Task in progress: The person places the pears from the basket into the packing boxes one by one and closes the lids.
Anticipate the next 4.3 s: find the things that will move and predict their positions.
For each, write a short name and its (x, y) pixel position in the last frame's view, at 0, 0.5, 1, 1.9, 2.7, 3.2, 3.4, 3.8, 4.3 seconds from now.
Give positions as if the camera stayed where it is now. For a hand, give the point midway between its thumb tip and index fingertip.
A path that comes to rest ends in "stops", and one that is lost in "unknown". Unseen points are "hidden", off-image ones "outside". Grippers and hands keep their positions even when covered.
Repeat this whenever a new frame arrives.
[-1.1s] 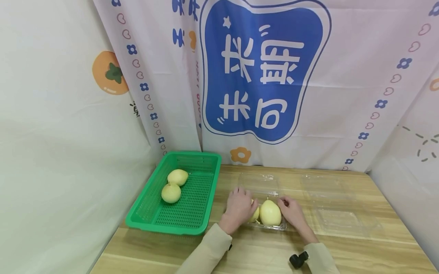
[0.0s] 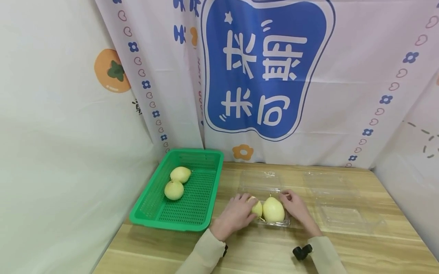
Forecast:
left hand: (251, 208) (245, 198) (236, 188) (232, 186) stops
right hand: (274, 193) (273, 183) (272, 184) (274, 185) stops

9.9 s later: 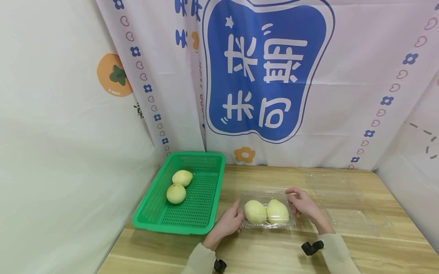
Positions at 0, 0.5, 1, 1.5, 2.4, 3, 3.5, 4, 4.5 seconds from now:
right hand: (280, 194) (280, 195) (283, 200) (285, 208) stops

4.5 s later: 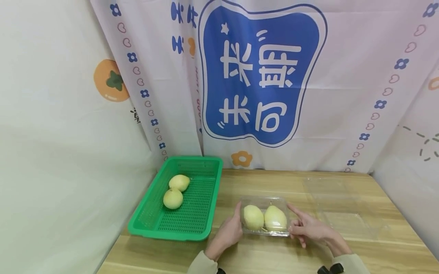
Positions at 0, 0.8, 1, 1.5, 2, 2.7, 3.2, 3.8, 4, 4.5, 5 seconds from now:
yellow pear: (253, 218) (253, 218) (253, 218) (253, 218) (254, 214) (253, 207) (254, 201) (254, 195) (254, 192) (253, 187) (252, 186)
yellow pear: (275, 219) (275, 219) (275, 219) (275, 219) (275, 216) (273, 209) (273, 204) (273, 196) (272, 193) (271, 188) (270, 187)
clear plastic clamshell box: (265, 216) (265, 214) (265, 215) (265, 214) (265, 213) (263, 206) (264, 200) (263, 194) (263, 191) (262, 186) (261, 185)
left hand: (233, 211) (234, 207) (237, 208) (246, 214) (246, 214) (245, 207) (246, 201) (247, 195) (247, 192) (246, 187) (245, 188)
right hand: (282, 214) (282, 214) (282, 214) (281, 213) (280, 212) (276, 206) (276, 200) (275, 194) (274, 191) (271, 185) (272, 184)

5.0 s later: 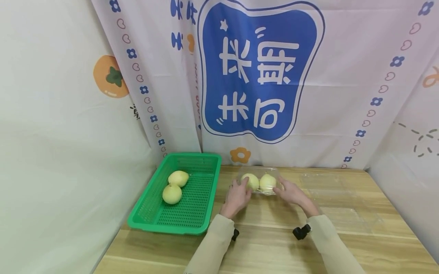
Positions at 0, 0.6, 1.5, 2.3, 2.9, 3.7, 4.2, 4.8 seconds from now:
clear plastic clamshell box: (333, 204) (333, 204) (333, 204) (333, 204) (333, 204) (330, 204) (328, 206) (320, 210)
left hand: (244, 184) (249, 189) (278, 197) (305, 207) (312, 209) (305, 207) (298, 209) (285, 204)
right hand: (269, 180) (277, 186) (305, 189) (332, 191) (345, 196) (341, 200) (342, 202) (337, 206)

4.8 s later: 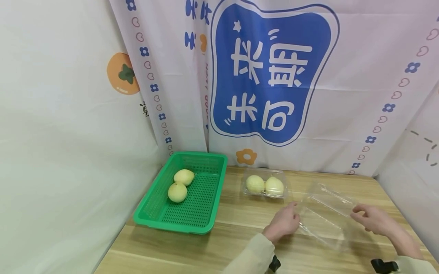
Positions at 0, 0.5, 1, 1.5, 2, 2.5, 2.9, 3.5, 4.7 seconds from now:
clear plastic clamshell box: (327, 215) (318, 218) (309, 224) (300, 228) (293, 231) (288, 234) (291, 236) stops
left hand: (292, 207) (282, 207) (272, 206) (263, 204) (257, 202) (255, 201) (254, 200) (252, 197) (235, 167)
right hand: (345, 211) (335, 224) (329, 234) (313, 236) (300, 238) (295, 241) (291, 233) (288, 228) (287, 222)

